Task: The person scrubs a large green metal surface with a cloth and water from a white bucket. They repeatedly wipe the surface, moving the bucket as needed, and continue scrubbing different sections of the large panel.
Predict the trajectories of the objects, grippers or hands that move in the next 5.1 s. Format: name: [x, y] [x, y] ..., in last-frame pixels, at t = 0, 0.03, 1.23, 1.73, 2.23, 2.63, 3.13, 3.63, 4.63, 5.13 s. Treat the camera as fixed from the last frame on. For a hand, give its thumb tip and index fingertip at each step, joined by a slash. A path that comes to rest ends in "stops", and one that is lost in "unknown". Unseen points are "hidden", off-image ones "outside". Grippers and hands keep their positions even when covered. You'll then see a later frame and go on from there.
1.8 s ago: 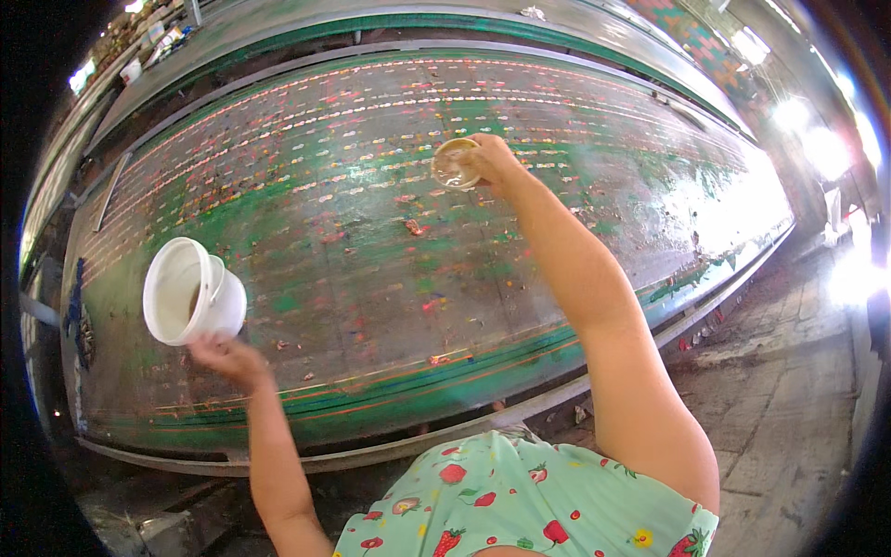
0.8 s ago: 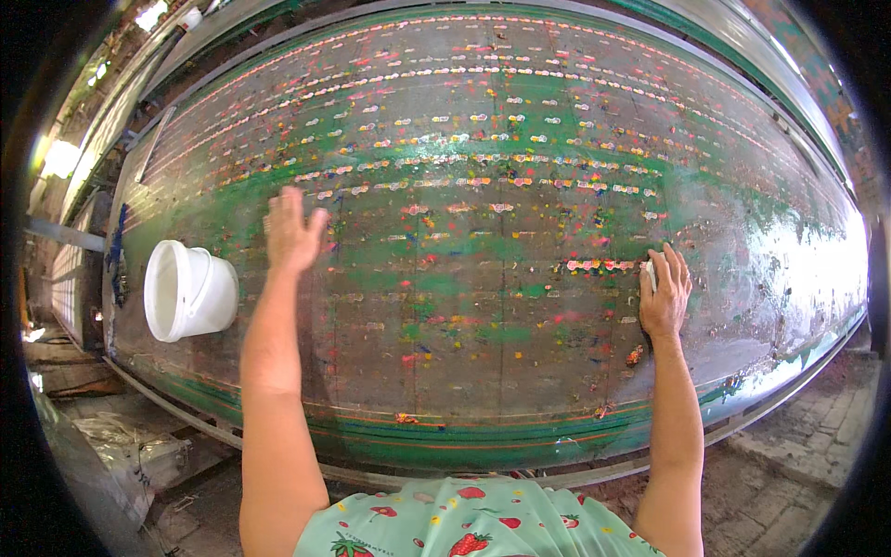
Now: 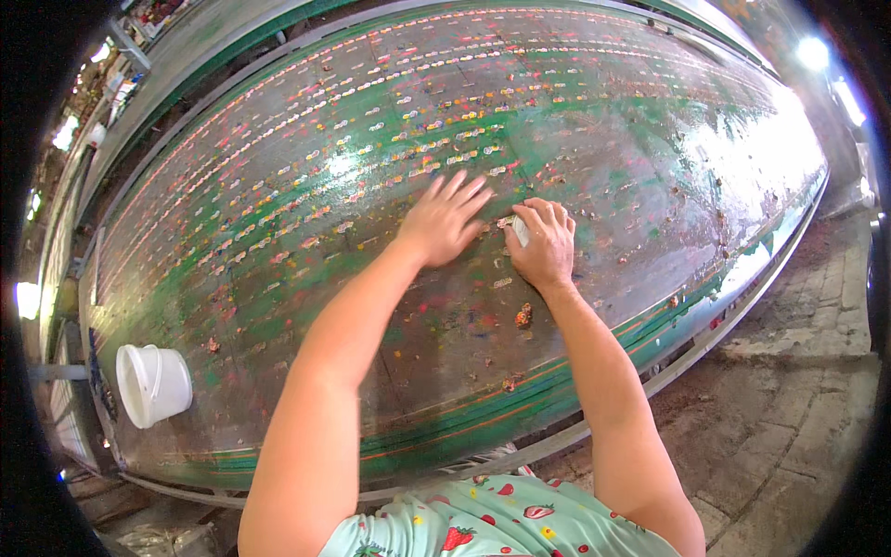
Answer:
small round scraper dish: [521, 231] [521, 231] hidden [495, 124] [463, 148] [430, 158] hidden hidden [570, 220] [555, 233]
left hand: [478, 215]/[482, 181] [460, 230]/[465, 195] [237, 327]/[222, 314] [237, 325]/[222, 312] [347, 245]/[327, 214] [356, 213]/[341, 184] [356, 214]/[331, 185] unknown
right hand: [509, 230]/[516, 208] [509, 230]/[516, 208] [495, 106]/[500, 109] [479, 121]/[483, 121] [445, 143]/[448, 142] [418, 149]/[420, 149] [436, 167]/[436, 164] [501, 154]/[503, 154] [555, 201]/[558, 201] [540, 215]/[542, 215]

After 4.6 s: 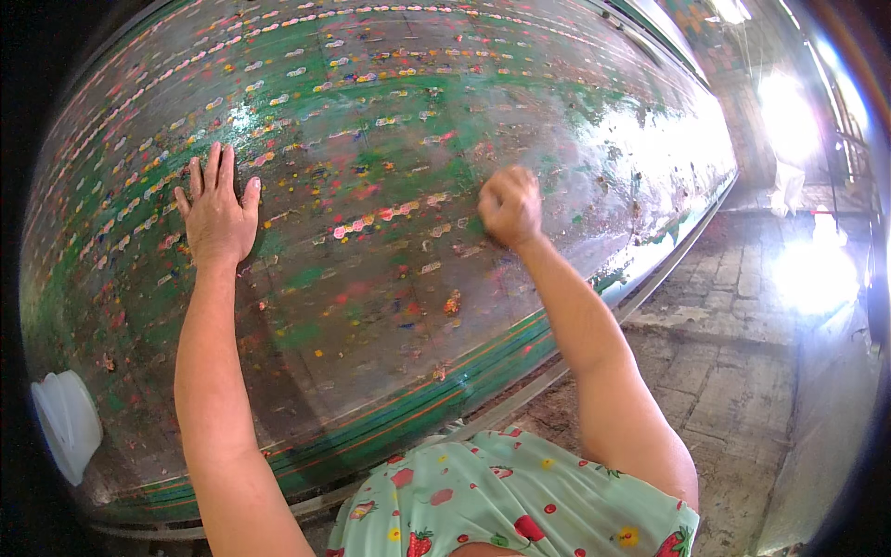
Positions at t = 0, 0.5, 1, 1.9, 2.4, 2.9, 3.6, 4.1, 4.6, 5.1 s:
small round scraper dish: [498, 203] [483, 217] [488, 166] hidden hidden hidden hidden hidden hidden hidden
right hand: [484, 181]/[488, 182] [469, 196]/[472, 196] [464, 159]/[468, 158] [370, 190]/[372, 188] [395, 176]/[398, 174] [417, 164]/[421, 164] [388, 186]/[391, 186] [402, 210]/[403, 207] [407, 217]/[411, 212] [437, 205]/[441, 203]

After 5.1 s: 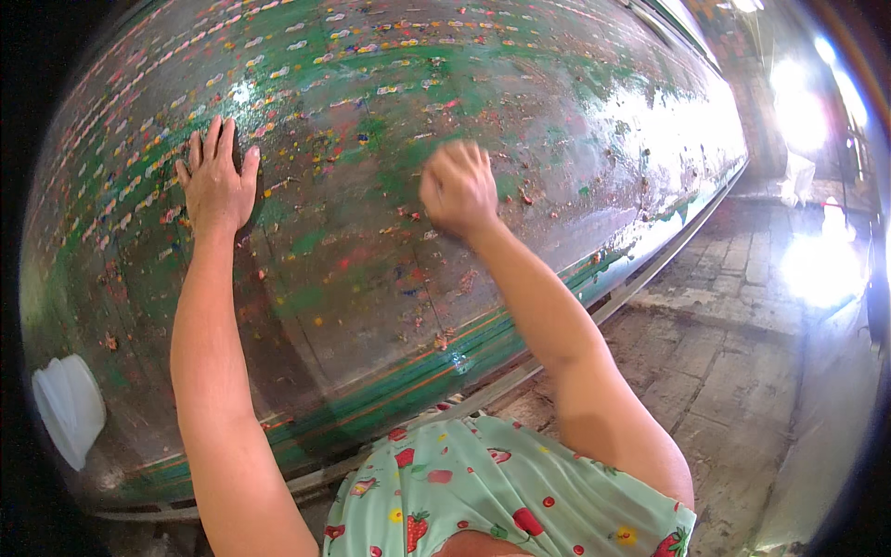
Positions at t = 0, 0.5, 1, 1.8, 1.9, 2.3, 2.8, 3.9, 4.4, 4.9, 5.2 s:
small round scraper dish: hidden [515, 172] [385, 176] [287, 47] hidden hidden hidden hidden hidden hidden [407, 112]
left hand: [249, 150]/[226, 120] [253, 153]/[232, 124] [186, 305]/[158, 271] [179, 306]/[147, 272] [176, 306]/[146, 272] unknown
right hand: [441, 173]/[444, 171] [504, 163]/[510, 159] [379, 164]/[383, 162] [264, 55]/[271, 56] [246, 68]/[253, 68] [281, 48]/[289, 46] [281, 63]/[287, 61] [247, 94]/[253, 91] [244, 120]/[249, 116] [368, 63]/[372, 62] [391, 101]/[395, 102]

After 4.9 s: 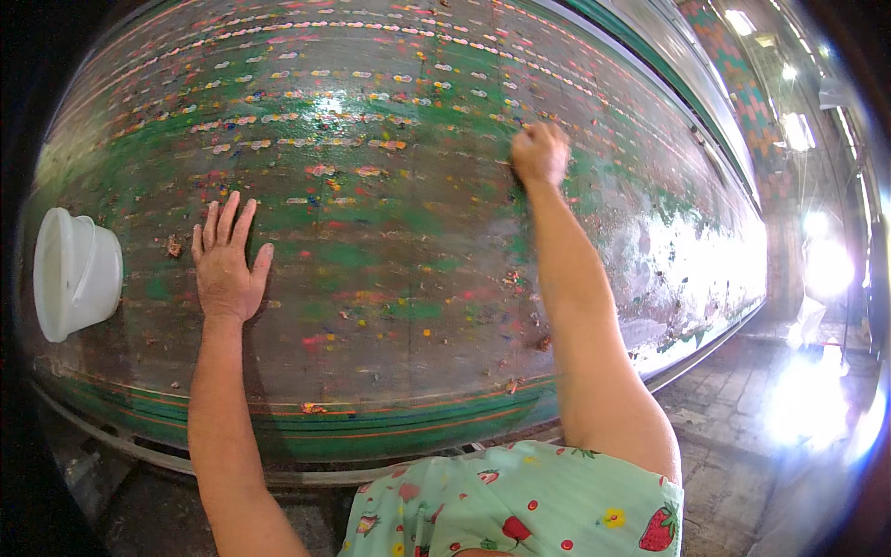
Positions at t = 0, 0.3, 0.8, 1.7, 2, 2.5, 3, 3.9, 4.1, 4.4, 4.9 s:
small round scraper dish: hidden [536, 191] [531, 151] [507, 191] [498, 206] [523, 239] hidden hidden hidden hidden hidden
right hand: [520, 137]/[522, 137] [528, 178]/[530, 180] [516, 140]/[518, 141] [425, 246]/[431, 245] [483, 200]/[488, 200] [507, 231]/[511, 231] [377, 289]/[380, 278] [361, 346]/[360, 332] [526, 286]/[529, 286] [409, 296]/[413, 290] [531, 309]/[534, 309]

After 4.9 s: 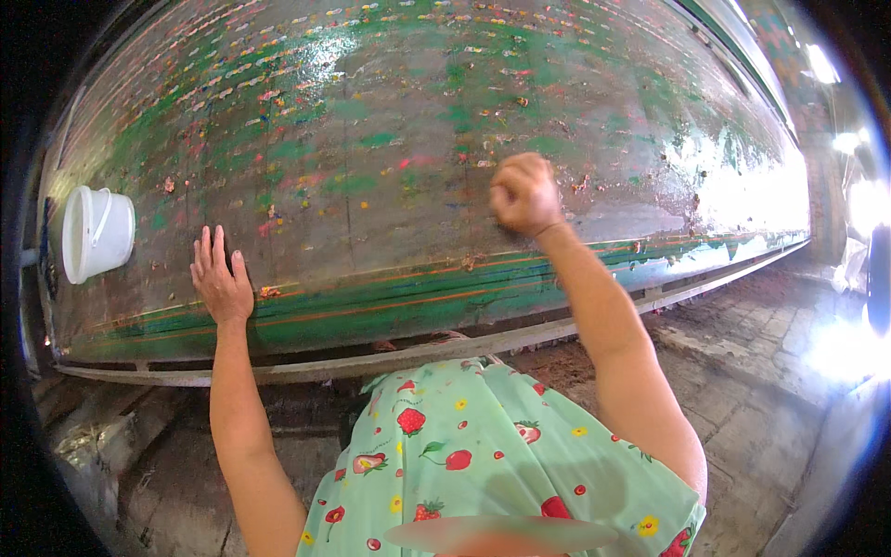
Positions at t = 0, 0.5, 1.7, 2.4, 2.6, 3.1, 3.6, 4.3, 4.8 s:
small round scraper dish: hidden hidden [467, 177] [381, 114] [372, 61] [330, 62] [316, 54] [297, 20] [262, 43]
left hand: [234, 251]/[218, 226] [230, 251]/[215, 225] [194, 230]/[176, 203] [185, 230]/[169, 195] [199, 185]/[182, 158] [200, 159]/[189, 130] [202, 157]/[189, 130] [207, 152]/[189, 128] [208, 149]/[185, 130]
right hand: [493, 186]/[494, 183] [282, 331]/[271, 315] [469, 173]/[475, 157] [371, 113]/[375, 107] [364, 59]/[370, 57] [320, 54]/[324, 54] [305, 49]/[311, 48] [289, 21]/[299, 18] [248, 50]/[251, 46]

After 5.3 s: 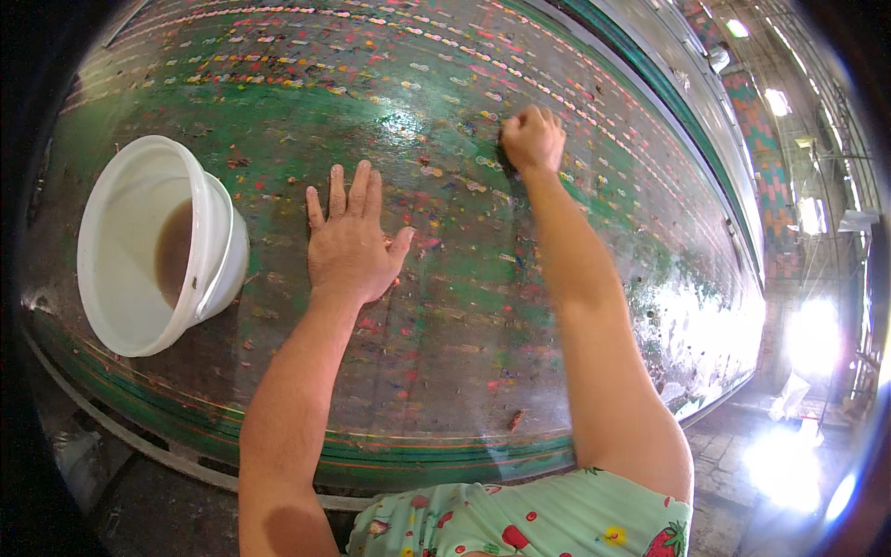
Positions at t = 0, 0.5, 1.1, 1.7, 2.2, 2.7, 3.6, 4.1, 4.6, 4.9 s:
small round scraper dish: [521, 123] [501, 135] [476, 151] [572, 257] [590, 199] [577, 292] hidden hidden hidden [508, 245]
right hand: [504, 119]/[507, 120] [487, 115]/[491, 115] [483, 143]/[487, 144] [561, 241]/[565, 242] [581, 188]/[583, 191] [564, 273]/[570, 268] [489, 219]/[494, 215] [463, 217]/[470, 215] [416, 204]/[425, 196] [495, 234]/[496, 225]

